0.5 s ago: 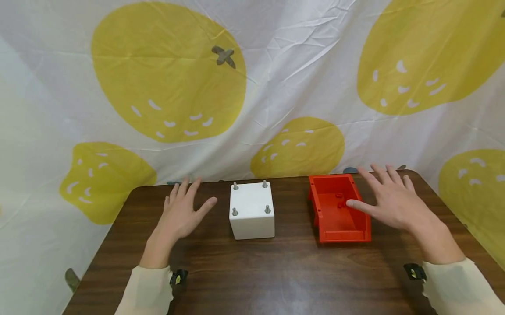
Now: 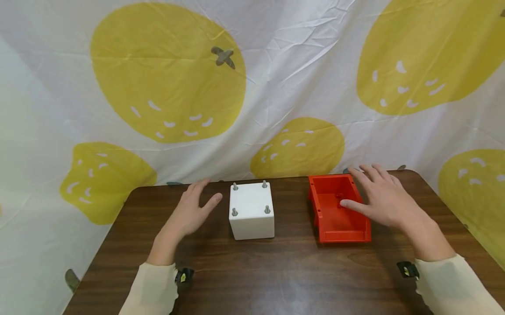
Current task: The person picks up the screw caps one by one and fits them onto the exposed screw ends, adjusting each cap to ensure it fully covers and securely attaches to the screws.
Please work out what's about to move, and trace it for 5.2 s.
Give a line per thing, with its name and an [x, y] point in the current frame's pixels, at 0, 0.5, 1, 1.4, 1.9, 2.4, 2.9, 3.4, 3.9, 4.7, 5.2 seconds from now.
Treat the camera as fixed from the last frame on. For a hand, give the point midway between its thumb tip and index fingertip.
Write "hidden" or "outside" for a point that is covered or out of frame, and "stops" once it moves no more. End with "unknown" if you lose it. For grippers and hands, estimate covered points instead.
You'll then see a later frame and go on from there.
left hand: [220, 185] [232, 186] [235, 190] [236, 192] stops
right hand: [341, 185] [333, 187] [325, 192] [320, 194] [318, 199] [320, 201] [320, 201] [318, 201] stops

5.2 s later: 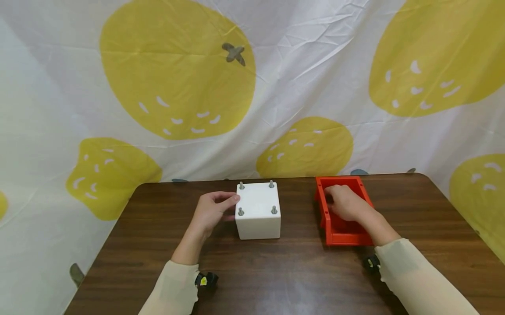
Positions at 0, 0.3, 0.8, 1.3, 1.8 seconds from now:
right hand: [323, 200] [323, 198] [327, 192] [323, 188] [315, 184]

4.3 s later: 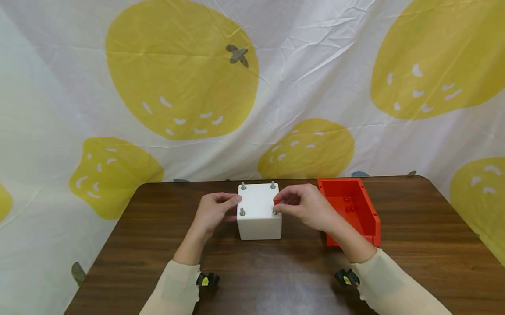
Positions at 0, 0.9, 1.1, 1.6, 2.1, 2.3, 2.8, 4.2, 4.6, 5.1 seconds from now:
right hand: [276, 204] [275, 208] [276, 208] [277, 209] [277, 209] [277, 208] [277, 209] [323, 189] [328, 192] [332, 201]

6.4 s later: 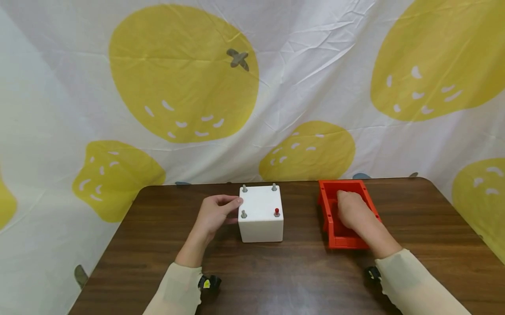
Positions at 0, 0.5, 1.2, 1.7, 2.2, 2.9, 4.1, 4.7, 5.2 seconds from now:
small red screw cap: hidden hidden hidden hidden hidden hidden [332, 195] [329, 191] [326, 186]
right hand: [339, 206] [338, 208] [336, 207] [335, 208] [333, 208] [330, 208] [329, 195] [328, 192] [325, 190]

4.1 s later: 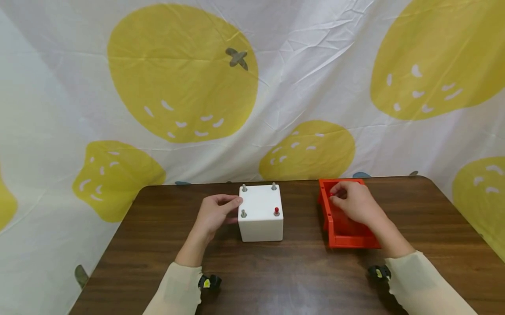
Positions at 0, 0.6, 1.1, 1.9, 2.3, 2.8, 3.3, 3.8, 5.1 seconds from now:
small red screw cap: [332, 194] [329, 190] [326, 186] [314, 182] [309, 180] [298, 178] [290, 177] [283, 177] [274, 182]
right hand: [329, 194] [328, 191] [324, 189] [313, 184] [307, 183] [297, 180] [289, 179] [283, 179] [275, 183]

